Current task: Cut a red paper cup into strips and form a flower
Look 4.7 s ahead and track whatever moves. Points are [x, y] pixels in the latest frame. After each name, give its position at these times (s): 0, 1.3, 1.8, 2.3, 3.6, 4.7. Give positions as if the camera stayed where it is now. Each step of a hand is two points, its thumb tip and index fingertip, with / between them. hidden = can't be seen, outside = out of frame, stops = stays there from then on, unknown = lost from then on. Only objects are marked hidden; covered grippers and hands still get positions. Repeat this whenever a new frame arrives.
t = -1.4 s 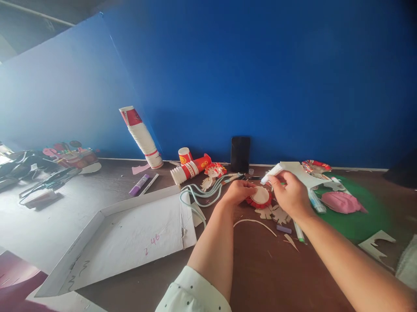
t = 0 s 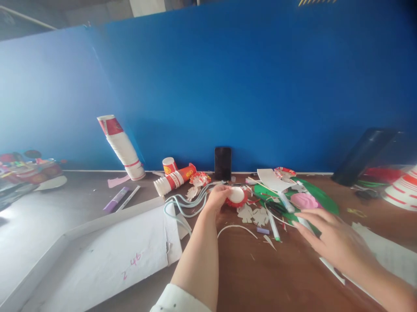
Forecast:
white glue pen: [306, 226] hidden hidden hidden [298, 222] [298, 222]
red and white paper doll body cutout: [245, 213] [244, 204] [245, 178] [240, 180] stops
left hand: [233, 191]/[232, 191] [229, 185]/[228, 187] [231, 188]/[231, 189] [235, 191]/[234, 191] [239, 193]/[236, 193] [242, 193]/[238, 193]
right hand: [299, 224]/[296, 216] [250, 198]/[247, 196] [251, 181]/[245, 177] [245, 181]/[245, 181] [244, 184]/[242, 185] [244, 183]/[244, 185]

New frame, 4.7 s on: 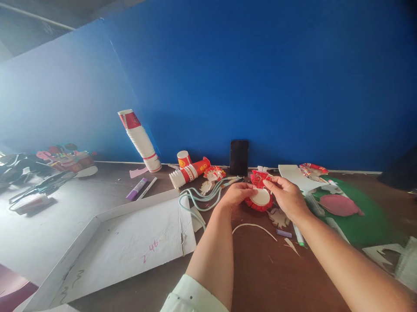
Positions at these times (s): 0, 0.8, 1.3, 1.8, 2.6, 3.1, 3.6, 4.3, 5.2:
right hand: [264, 180]/[264, 182] [263, 181]/[263, 182] [264, 181]/[264, 182] [263, 182]/[263, 183] [257, 185]/[257, 186] [261, 184]/[260, 186] [261, 184]/[260, 186] [260, 185]/[259, 188] [260, 186]/[260, 190]

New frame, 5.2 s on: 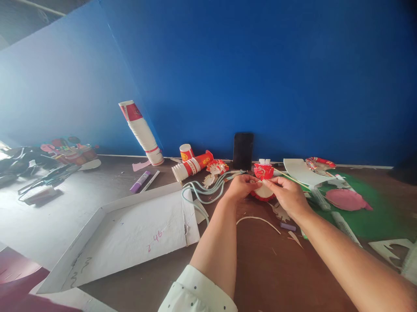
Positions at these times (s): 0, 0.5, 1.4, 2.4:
red paper cup flower: [263, 191] [263, 190] [266, 192] [275, 170]
red and white paper doll body cutout: [263, 171] [263, 170] [268, 172] [289, 192]
left hand: [266, 184]/[260, 184] [264, 184]/[260, 182] [268, 186]/[260, 177] [270, 179]/[275, 179]
right hand: [264, 180]/[264, 183] [264, 180]/[264, 184] [264, 179]/[262, 183] [293, 162]/[272, 169]

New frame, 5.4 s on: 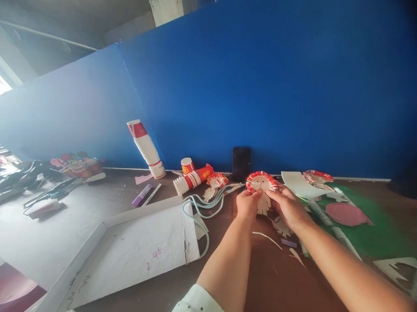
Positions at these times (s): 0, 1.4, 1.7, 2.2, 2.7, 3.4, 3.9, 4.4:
left hand: [265, 188]/[260, 194] [265, 190]/[261, 191] [261, 187]/[255, 194] [267, 190]/[262, 194] [271, 197]/[267, 195] [264, 187]/[261, 193] [270, 196]/[265, 193] [267, 192]/[263, 193]

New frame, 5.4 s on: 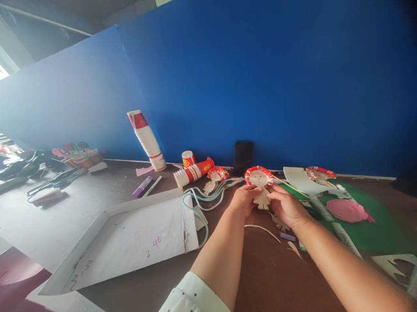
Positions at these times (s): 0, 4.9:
red paper cup flower: [259, 178] [217, 172]
red and white paper doll body cutout: [262, 199] [210, 184]
left hand: [267, 188]/[264, 186] [198, 172]/[198, 175]

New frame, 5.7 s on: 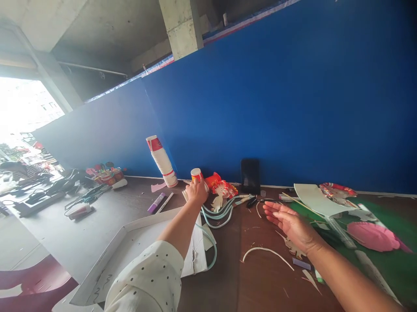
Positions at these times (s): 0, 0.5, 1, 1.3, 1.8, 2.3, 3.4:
short stack of red paper cups: [201, 187] [197, 176] [173, 188] [176, 193] stops
left hand: [207, 192]/[202, 179] [204, 179]/[196, 171] [179, 186]/[172, 186] [180, 183]/[171, 189] [171, 199]/[174, 196] [172, 195]/[173, 194] [170, 196]/[174, 195]

